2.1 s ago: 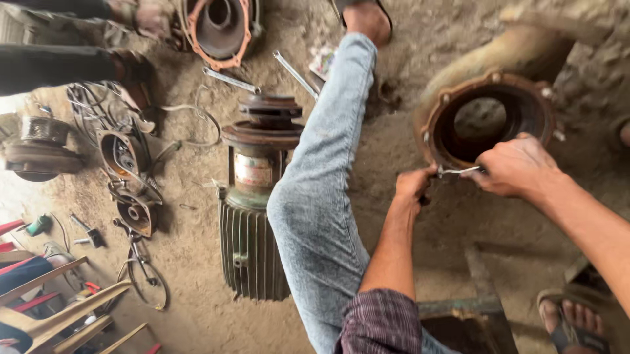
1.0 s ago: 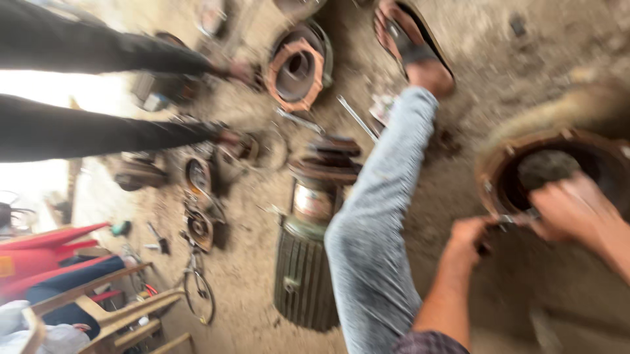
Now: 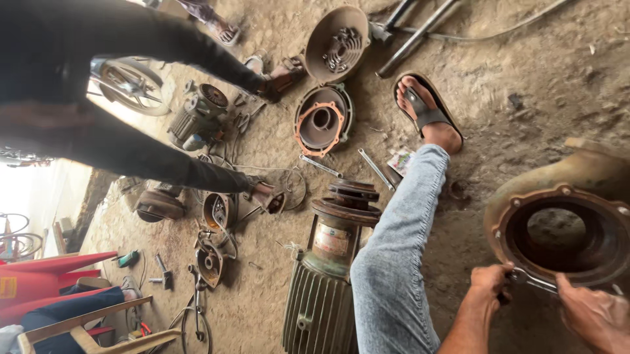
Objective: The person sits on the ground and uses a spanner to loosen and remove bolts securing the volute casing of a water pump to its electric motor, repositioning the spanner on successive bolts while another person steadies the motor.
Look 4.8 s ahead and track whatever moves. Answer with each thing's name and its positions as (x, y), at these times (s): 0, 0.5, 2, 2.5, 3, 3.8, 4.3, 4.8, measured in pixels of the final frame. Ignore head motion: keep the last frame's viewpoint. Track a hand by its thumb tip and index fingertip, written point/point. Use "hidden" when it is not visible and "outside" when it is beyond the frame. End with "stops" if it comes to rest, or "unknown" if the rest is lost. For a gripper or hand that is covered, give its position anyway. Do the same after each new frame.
steel open-ended spanner: (543, 285) (539, 297) (538, 277) (543, 279) (548, 280) (545, 265) (543, 270) (543, 275)
handful of dark stud bolts: (504, 296) (497, 300) (503, 307) hidden hidden (523, 311) (518, 315) (521, 317)
left hand: (516, 258)/(513, 269) (512, 266)/(505, 277) (516, 273)/(517, 283) unknown
right hand: (565, 301)/(560, 271) (552, 318)/(569, 289) (558, 290)/(574, 287) unknown

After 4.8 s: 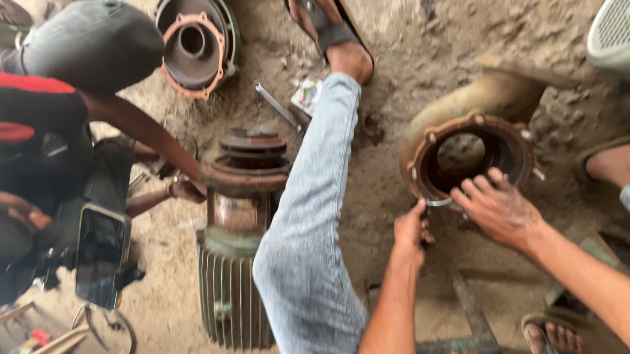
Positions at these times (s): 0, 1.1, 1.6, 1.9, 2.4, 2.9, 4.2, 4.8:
steel open-ended spanner: (447, 202) (458, 221) (455, 205) (454, 195) (450, 178) (455, 186) (456, 204) (446, 189)
handful of dark stud bolts: (426, 239) hidden hidden hidden (434, 221) (449, 223) (436, 223) hidden
left hand: (422, 200)/(426, 212) (431, 204)/(435, 223) (351, 49)/(359, 71) (344, 52)/(352, 71) (429, 183)/(435, 190) (438, 189)/(444, 198) (430, 186)/(436, 200) (435, 195)/(442, 208)
right hand: (474, 213)/(455, 188) (473, 236)/(473, 217) unknown

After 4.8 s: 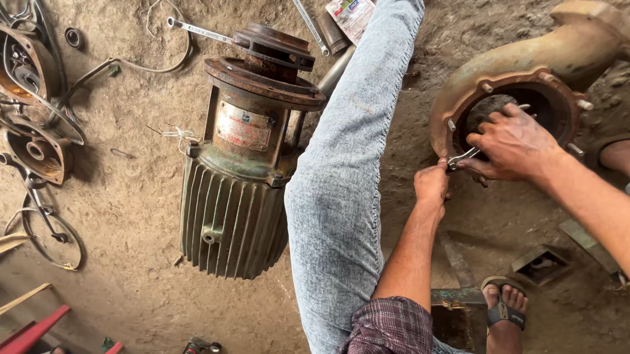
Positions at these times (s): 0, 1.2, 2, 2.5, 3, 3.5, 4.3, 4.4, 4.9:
steel open-ended spanner: (471, 152) hidden (489, 153) (473, 147) (471, 151) (471, 165) (464, 152) (464, 153) (462, 165)
left hand: (445, 159)/(448, 173) (430, 144)/(435, 158) (443, 153)/(446, 165) (442, 157)/(446, 167) (436, 157)/(439, 165) (435, 154)/(437, 168) (435, 134)/(433, 148) (434, 134)/(431, 145) (430, 145)/(428, 160)

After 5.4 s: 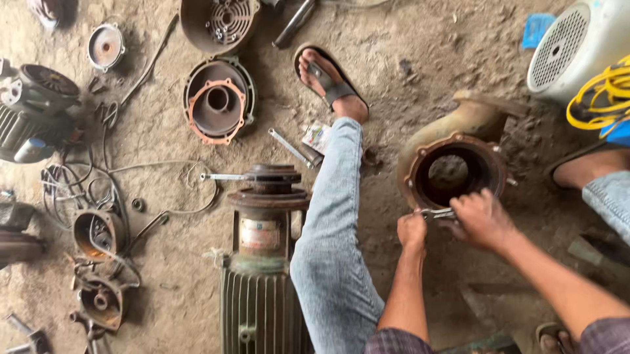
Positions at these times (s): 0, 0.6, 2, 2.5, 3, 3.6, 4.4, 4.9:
steel open-ended spanner: (445, 211) (440, 202) (440, 197) (449, 204) (460, 199) (461, 210) hidden hidden
left hand: (418, 202)/(421, 215) (412, 216)/(409, 219) (418, 216)/(416, 210) (423, 220)/(419, 214) (408, 214)/(400, 222) (391, 230)/(390, 229) (366, 151)/(368, 154) (364, 167)/(371, 170)
right hand: (449, 226)/(458, 208) (437, 217)/(444, 198) (450, 228)/(433, 203) (464, 225)/(449, 204) (450, 212)/(451, 202) (445, 218)/(454, 213) (381, 191)/(381, 176) (419, 206)/(412, 188)

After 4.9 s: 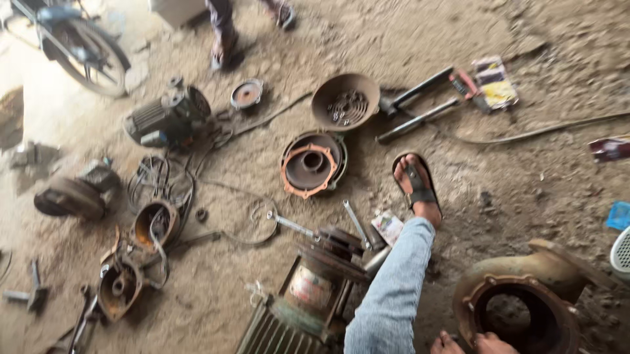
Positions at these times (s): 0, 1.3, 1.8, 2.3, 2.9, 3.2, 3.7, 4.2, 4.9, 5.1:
handful of dark stud bolts: hidden outside (469, 353) (467, 340) (468, 322) (467, 325) (469, 323) (464, 330) stops
left hand: (423, 274)/(427, 280) (460, 337)/(479, 346) (449, 333)/(459, 347) (447, 319)/(463, 330) (456, 312)/(470, 324) (465, 314)/(471, 325) (466, 315)/(474, 324) (453, 318)/(467, 330) stops
right hand: (472, 341)/(467, 318) outside/(484, 343) (482, 353)/outside (478, 352)/(480, 347) (492, 322)/(492, 307) (486, 320)/(481, 307) (487, 325)/(482, 311) (492, 343)/(500, 332) (480, 323)/(485, 312) (486, 329)/(480, 310)

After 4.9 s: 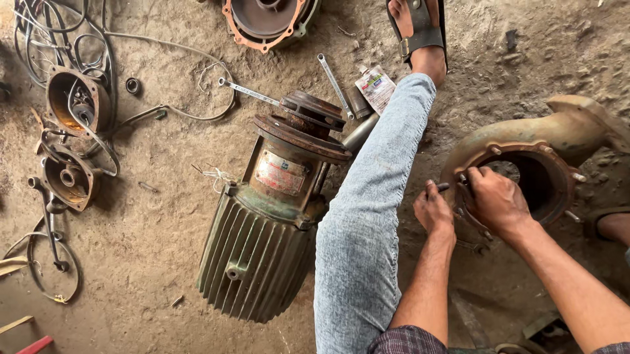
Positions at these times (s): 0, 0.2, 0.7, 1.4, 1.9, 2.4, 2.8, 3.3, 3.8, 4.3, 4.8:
handful of dark stud bolts: (440, 188) (442, 189) (443, 189) (444, 190) (445, 189) (446, 188) (450, 186) (445, 190) (447, 188) (461, 213) (459, 213)
small steel hex nut: hidden hidden hidden hidden hidden (442, 199) (443, 196) (466, 179) (467, 181) stops
left hand: (428, 181)/(444, 188) (430, 181)/(444, 189) (431, 181)/(449, 189) (431, 182)/(449, 189) (431, 181)/(448, 188) (422, 183)/(455, 181) (422, 182)/(455, 179) (424, 179)/(450, 187) (433, 180)/(453, 188) (462, 175)/(462, 189) (463, 176)/(462, 189)
right hand: (463, 188)/(470, 177) (467, 194)/(465, 176) (464, 189)/(463, 176) (469, 200)/(481, 185) (484, 200)/(497, 195) (453, 212)/(451, 196) (462, 202)/(462, 190) (471, 189)/(469, 173) (464, 186)/(475, 181) (463, 185)/(477, 177) (463, 184)/(481, 180)

